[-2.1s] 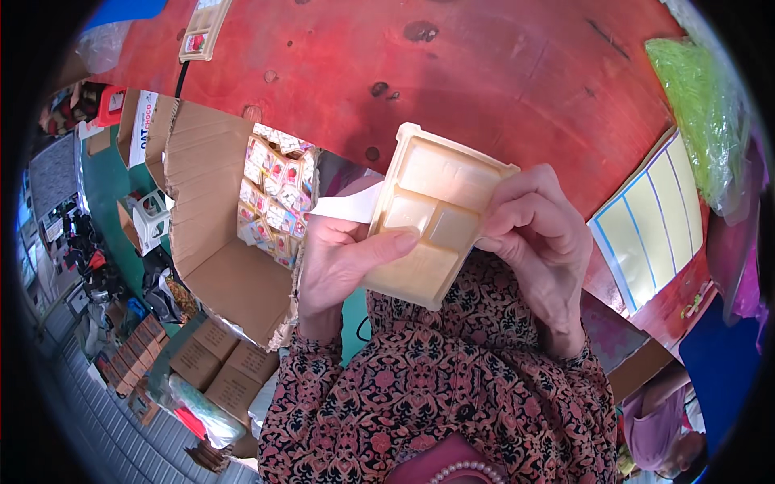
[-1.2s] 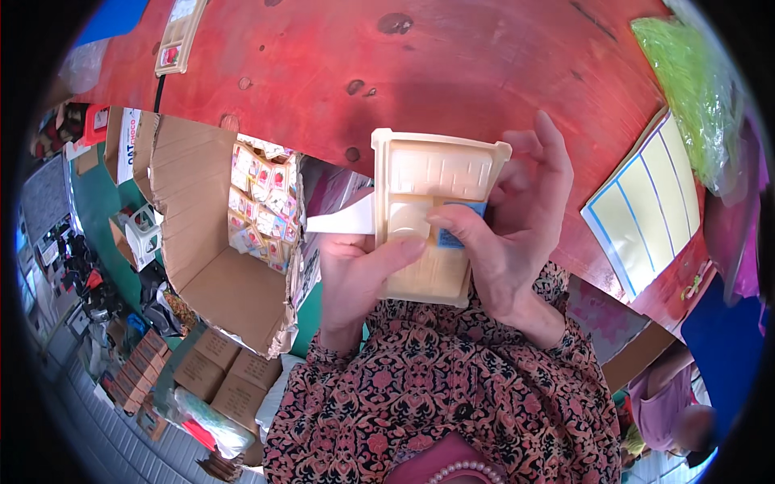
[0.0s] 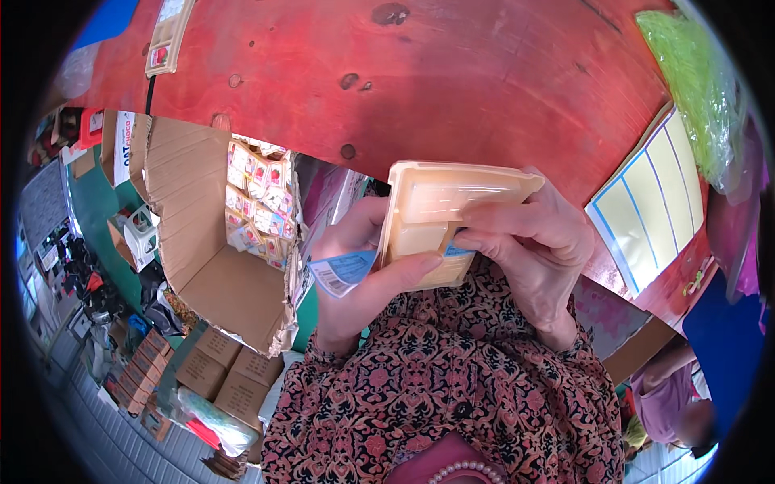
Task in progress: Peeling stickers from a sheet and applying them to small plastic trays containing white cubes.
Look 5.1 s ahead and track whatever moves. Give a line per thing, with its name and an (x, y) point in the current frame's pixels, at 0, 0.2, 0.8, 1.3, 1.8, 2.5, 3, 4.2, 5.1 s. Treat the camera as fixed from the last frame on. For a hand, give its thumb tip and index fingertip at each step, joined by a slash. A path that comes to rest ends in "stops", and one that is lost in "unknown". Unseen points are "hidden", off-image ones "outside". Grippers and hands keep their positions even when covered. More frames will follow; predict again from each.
beige plastic tray of white cubes: (443, 225) (448, 225) (431, 219) (437, 210) (456, 190) (459, 185) (461, 182) (464, 208) (204, 229)
blue barcode sticker strip: (458, 248) (464, 245) (457, 225) (465, 208) (484, 191) (456, 185) (461, 182) (463, 192) (226, 222)
left hand: (433, 255)/(413, 205) (445, 261)/(424, 208) (443, 239)/(421, 183) (446, 229)/(425, 174) (400, 219)/(390, 191) (431, 215)/(439, 186) (453, 212)/(467, 193) (455, 365)/(480, 211) (211, 239)/(200, 227)
right hand: (463, 245)/(468, 220) (456, 235)/(501, 200) (470, 218)/(505, 146) (460, 217)/(507, 131) (478, 188)/(516, 117) (485, 179)/(518, 117) (512, 166)/(520, 114) (505, 178)/(507, 126) (443, 223)/(445, 145)

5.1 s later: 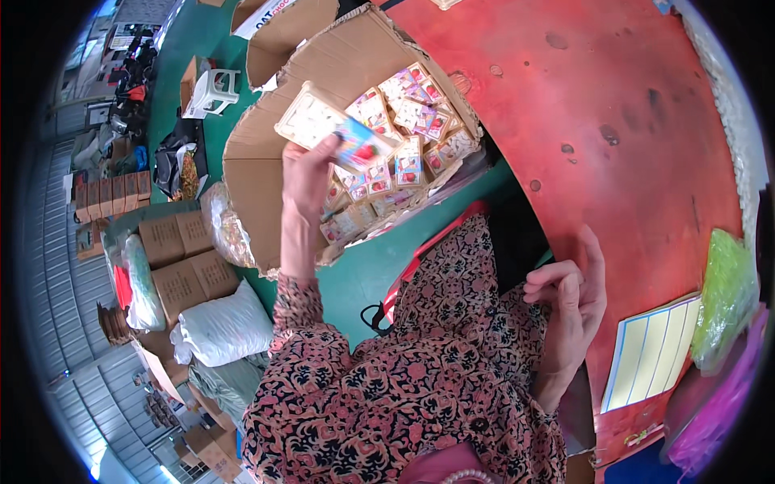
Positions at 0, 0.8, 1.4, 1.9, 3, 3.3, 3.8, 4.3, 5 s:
folded empty yellow backing sheet: (650, 352) (650, 352) (650, 352) (650, 352) (612, 318) (615, 335) (630, 330) (644, 345) (592, 405)
beige plastic tray with white cubes and red piece: hidden hidden outside outside (657, 101) stops
left hand: (337, 144)/(334, 126) (336, 144)/(325, 142) outside outside (628, 263)/(662, 252) (640, 295)/(677, 299) (667, 341)/(708, 324) (677, 333)/(704, 341) (679, 342)/(704, 345)
right hand: (576, 271)/(582, 230) (574, 269)/(579, 238) (560, 278)/(556, 246) (661, 385)/(678, 396) (627, 397)/(634, 401) (631, 387)/(641, 398) (626, 387)/(633, 398) (626, 395)/(639, 390) (596, 446)/(606, 432)

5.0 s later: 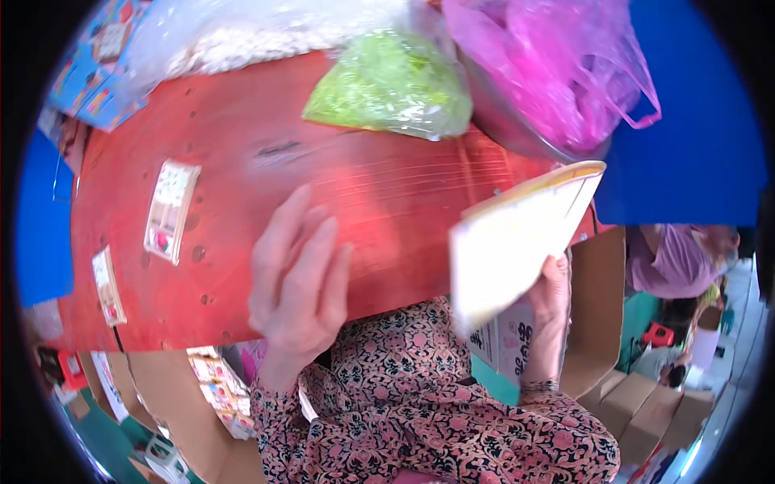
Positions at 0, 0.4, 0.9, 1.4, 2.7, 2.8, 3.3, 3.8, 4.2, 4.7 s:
folded empty yellow backing sheet: (515, 244) (484, 305) hidden hidden hidden hidden hidden hidden hidden hidden
beige plastic tray with white cubes and red piece: (171, 211) (171, 211) (171, 211) (179, 190) (184, 194) stops
left hand: (341, 240)/(330, 215) (249, 253)/(246, 240) (183, 229)/(140, 210) (201, 215)/(162, 194) (272, 50)/(266, 10) (274, 50)/(267, 10) (273, 50)/(266, 8) (275, 48)/(267, 7) (275, 47)/(267, 7) outside
right hand: (548, 262)/(539, 241) (508, 301)/(500, 297) (456, 266)/(452, 260) (485, 254)/(482, 232) outside outside outside outside outside unknown

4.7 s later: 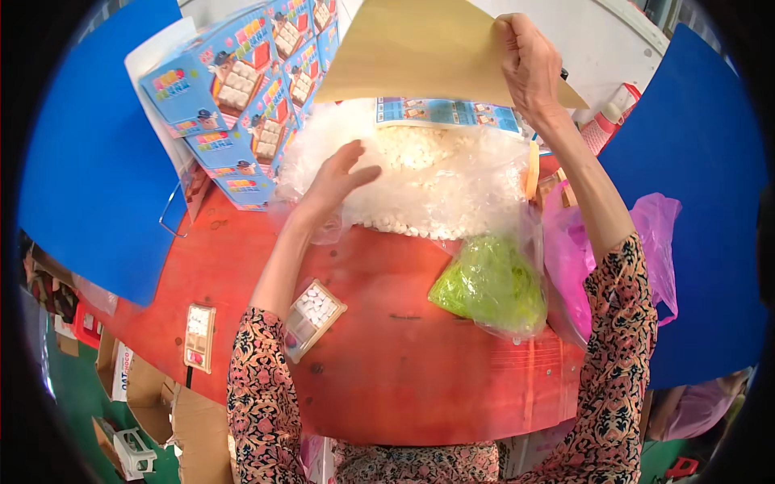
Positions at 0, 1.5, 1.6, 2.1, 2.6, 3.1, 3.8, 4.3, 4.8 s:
multicolored sticker sheet: (430, 54) (408, 381) (405, 385) (398, 344) (388, 368) (400, 364) (398, 371) (411, 376) (401, 378)
left hand: (380, 181)/(359, 148) (278, 382)/(268, 387) (278, 388)/(270, 393) (267, 364)/(261, 337) (276, 390)/(239, 356) (307, 410)/(260, 364) (316, 429)/(280, 397) (323, 428)/(310, 413) (354, 459)/(334, 435)
right hand: (505, 25)/(503, 24) (507, 328)/(522, 321) (507, 335)/(523, 327) (498, 340)/(502, 330) (551, 323)/(531, 291) (510, 357)/(514, 311) (531, 348)/(544, 300) (490, 400)/(515, 310) (437, 402)/(413, 371)

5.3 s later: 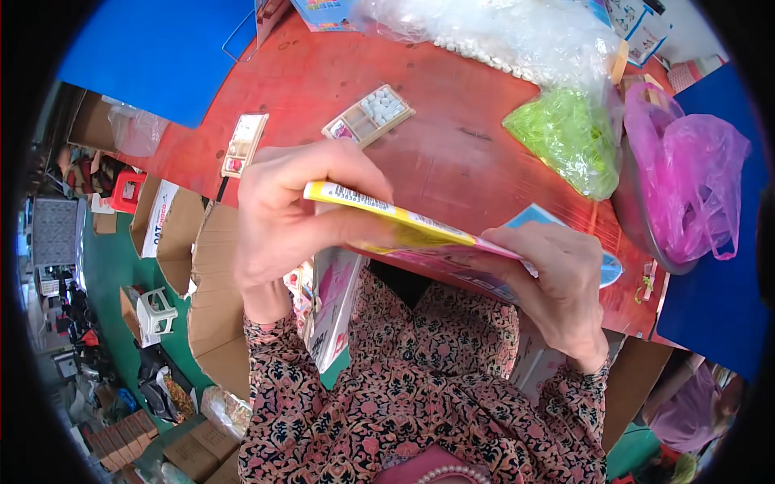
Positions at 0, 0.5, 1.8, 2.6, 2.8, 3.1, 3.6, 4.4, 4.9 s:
multicolored sticker sheet: (442, 242) (448, 230) (452, 256) (468, 269) (482, 270) (489, 256) (501, 248) (503, 232) (517, 243)
left hand: (383, 236)/(383, 203) (355, 136)/(356, 129) (457, 218)/(446, 214) (454, 238)/(447, 235) (458, 236)/(446, 237) (464, 224)/(457, 230) (478, 214)/(472, 224) (473, 190)/(467, 201) (494, 210)/(489, 219)
right hand: (492, 265)/(493, 239) (557, 244)/(559, 253) (563, 227)/(550, 227) (573, 232)/(563, 244) (597, 220)/(585, 228) (588, 227)/(583, 217) (598, 214)/(589, 207) (604, 213)/(604, 215) (556, 243)/(603, 199)

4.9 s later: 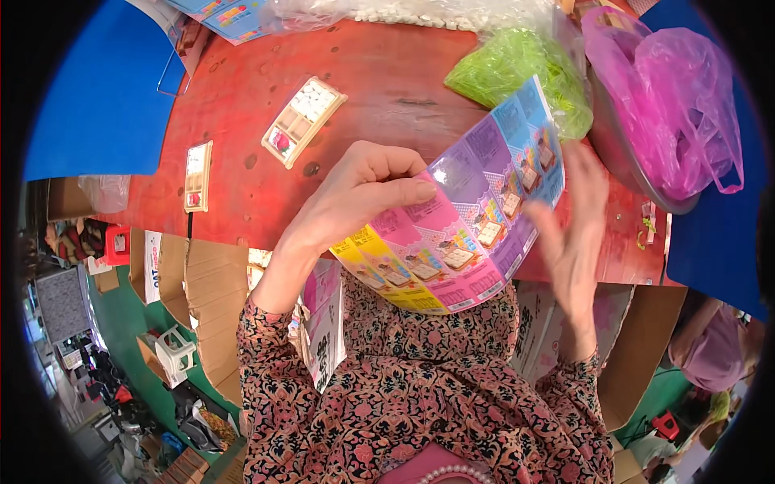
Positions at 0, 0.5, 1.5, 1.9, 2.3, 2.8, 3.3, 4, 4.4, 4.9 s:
multicolored sticker sheet: (466, 224) (453, 234) (509, 220) (525, 211) (519, 210) (494, 208) (496, 234) (487, 226) (483, 224) (474, 244)
left hand: (431, 194)/(430, 203) (462, 237)/(473, 211) (427, 193)/(441, 168) (460, 185)/(470, 156) (445, 167)/(454, 135) (431, 169)/(430, 162) (356, 310)/(371, 298) (427, 179)/(446, 164) (413, 199)/(425, 180) (457, 208)/(467, 167)
right hand: (521, 209)/(570, 149) (451, 262)/(460, 211) (554, 216)/(554, 193) (549, 214)/(560, 186) (551, 213)/(559, 186) (533, 217)/(531, 187) (565, 232)/(575, 213) (544, 240)/(546, 233) (533, 229)/(555, 185) (503, 227)/(507, 194)

